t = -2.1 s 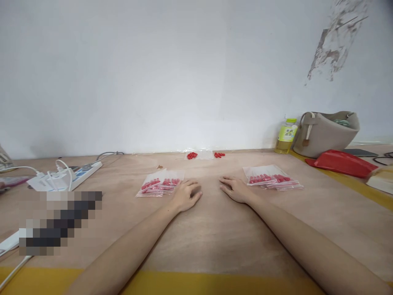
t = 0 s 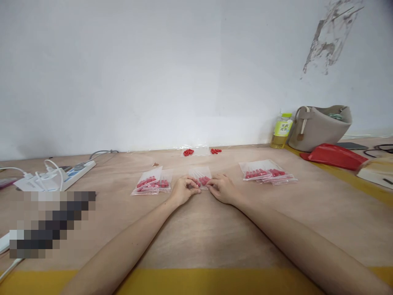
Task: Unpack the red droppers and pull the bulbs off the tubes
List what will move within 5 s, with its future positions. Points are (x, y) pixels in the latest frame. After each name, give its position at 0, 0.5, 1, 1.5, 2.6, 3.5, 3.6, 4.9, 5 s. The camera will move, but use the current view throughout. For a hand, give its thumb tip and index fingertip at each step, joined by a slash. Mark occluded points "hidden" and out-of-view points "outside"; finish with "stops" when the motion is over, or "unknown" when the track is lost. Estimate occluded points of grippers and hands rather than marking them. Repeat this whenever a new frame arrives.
clear zip bag: (200, 177) (201, 175) (201, 176) (202, 176) (204, 182) stops
left hand: (201, 190)/(198, 189) (203, 187)/(207, 188) (202, 185)/(203, 188) (200, 186)/(200, 191) (198, 185)/(202, 177) (199, 187)/(203, 183) stops
right hand: (209, 185)/(207, 188) (211, 187)/(205, 187) (210, 185)/(208, 188) (209, 187)/(206, 187) (211, 192)/(212, 192) (216, 187)/(213, 173) (215, 187)/(213, 180) (213, 188)/(211, 182) (216, 184)/(216, 179)

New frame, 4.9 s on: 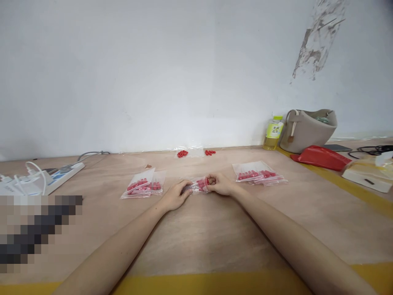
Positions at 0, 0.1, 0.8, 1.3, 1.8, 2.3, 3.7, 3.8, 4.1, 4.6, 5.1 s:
clear zip bag: (198, 186) (199, 185) (197, 184) (197, 184) (198, 185) (197, 189) (193, 188) (193, 187) (185, 188) (185, 186) (177, 180)
bunch of red droppers: (203, 183) (208, 180) (229, 163) (223, 173) (224, 177) stops
bunch of red droppers: hidden hidden (199, 182) (199, 182) (199, 182) (199, 182) (208, 189) (211, 188) (228, 170) (235, 173) (237, 172)
left hand: (191, 190)/(194, 185) (191, 189)/(194, 185) (191, 190)/(195, 182) (192, 190)/(195, 183) (193, 190)/(196, 182) (192, 188)/(194, 182) (193, 195)/(193, 184) (193, 194)/(190, 185) (190, 191)/(179, 193) (194, 194)/(194, 184) (195, 185)/(186, 176)
right hand: (206, 190)/(204, 184) (208, 186)/(209, 181) (234, 160)/(233, 158) (225, 181)/(221, 180) (225, 182)/(224, 176) (215, 185)/(212, 185) (211, 193)/(210, 190) (213, 191)/(212, 188) (229, 167)/(230, 166) (236, 175)/(230, 172) (236, 173)/(235, 171)

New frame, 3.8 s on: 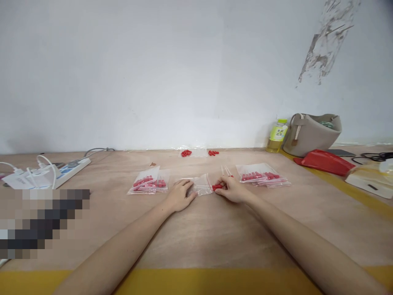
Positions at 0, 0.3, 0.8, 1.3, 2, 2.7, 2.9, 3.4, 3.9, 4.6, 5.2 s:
clear zip bag: (200, 185) (193, 185) (192, 184) (183, 178) (174, 180) stops
clear zip bag: (145, 179) (145, 179) (145, 179) (145, 179) (152, 176) (188, 172) (198, 170) (203, 177) (201, 177) stops
bunch of red droppers: (216, 187) (233, 170) (239, 174) (241, 172) (241, 175) (240, 177) stops
left hand: (198, 193)/(195, 183) (195, 190)/(184, 191) (199, 193)/(198, 183) (199, 184)/(190, 175) (162, 179)/(160, 166) unknown
right hand: (217, 190)/(216, 187) (234, 168)/(235, 167) (240, 175)/(234, 173) (240, 173)/(239, 172) (240, 173)/(240, 175) (231, 177)/(230, 178) (229, 179)/(229, 180) (215, 191)/(210, 184) (211, 188)/(207, 189) (210, 187)/(209, 190) (205, 189)/(204, 193)

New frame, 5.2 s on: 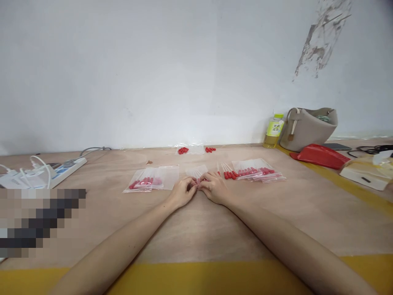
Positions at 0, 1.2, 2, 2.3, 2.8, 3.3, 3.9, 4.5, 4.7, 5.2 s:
clear zip bag: (195, 175) (203, 196) (203, 195) (202, 197) (205, 196) (203, 197) (201, 196) stops
bunch of red droppers: hidden hidden hidden hidden (215, 198) (223, 195) (236, 162) (221, 172) (221, 172) (223, 174)
left hand: (196, 186)/(197, 189) (195, 204)/(198, 197) (194, 202)/(197, 195) (194, 200)/(196, 196) (195, 200)/(197, 195) (193, 200)/(196, 194) (192, 203)/(196, 191) stops
right hand: (200, 186)/(199, 190) (219, 204)/(211, 188) (215, 204)/(213, 194) (213, 207)/(210, 196) (213, 204)/(213, 197) (224, 191)/(226, 186) (234, 163)/(234, 159) (222, 174)/(220, 173) (222, 173)/(222, 173) (213, 190)/(213, 191)

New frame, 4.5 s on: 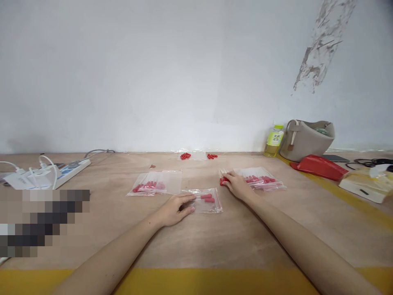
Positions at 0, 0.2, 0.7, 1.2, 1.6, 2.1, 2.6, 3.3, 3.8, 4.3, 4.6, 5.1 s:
clear zip bag: (204, 201) (204, 201) (205, 201) (203, 202) (203, 200) (198, 203) (195, 201) (168, 182) stops
clear zip bag: (146, 186) (146, 186) (146, 186) (146, 186) (146, 186) (146, 186) (146, 186) (146, 184) (147, 183) (155, 170) (196, 190) (200, 192)
bunch of red droppers: (206, 198) (206, 198) (206, 198) (208, 198) (219, 191) (243, 168) (232, 177) (232, 178) (230, 177) hidden hidden hidden
left hand: (194, 209)/(198, 197) (194, 208)/(198, 197) (193, 208)/(198, 196) (194, 208)/(199, 196) (191, 208)/(191, 203) (185, 200)/(181, 201) (185, 202)/(180, 201) (154, 177)/(147, 175) (149, 180)/(144, 185) (148, 170)/(145, 165) (192, 187)/(193, 187) (200, 206)/(198, 196)
right hand: (224, 181)/(222, 179) (224, 180)/(224, 179) (216, 196)/(216, 197) (212, 203)/(213, 197) (220, 194)/(220, 189) (243, 167)/(244, 166) (234, 179)/(229, 176) (230, 181)/(231, 176) (226, 184)/(224, 184) (223, 187)/(221, 187) (210, 203)/(208, 194) (212, 197)/(212, 199)

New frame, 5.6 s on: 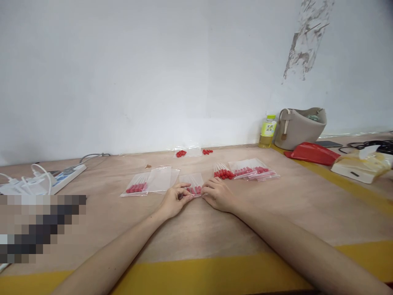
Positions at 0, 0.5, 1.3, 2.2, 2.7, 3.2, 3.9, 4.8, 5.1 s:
clear zip bag: (192, 185) (192, 185) (199, 193) (197, 198) (200, 197) (198, 197) stops
bunch of red droppers: hidden hidden hidden (202, 195) (209, 190) (219, 180) (210, 169) (211, 175) (211, 175)
left hand: (193, 196)/(193, 198) (194, 195)/(195, 196) (189, 191)/(193, 189) (193, 203)/(195, 192) stops
right hand: (204, 194)/(203, 195) (201, 194)/(200, 197) (213, 200)/(213, 204) (205, 203)/(205, 201) (208, 192)/(210, 190) (222, 177)/(222, 175) (209, 172)/(204, 172) (213, 190)/(209, 190) (208, 202)/(204, 200)

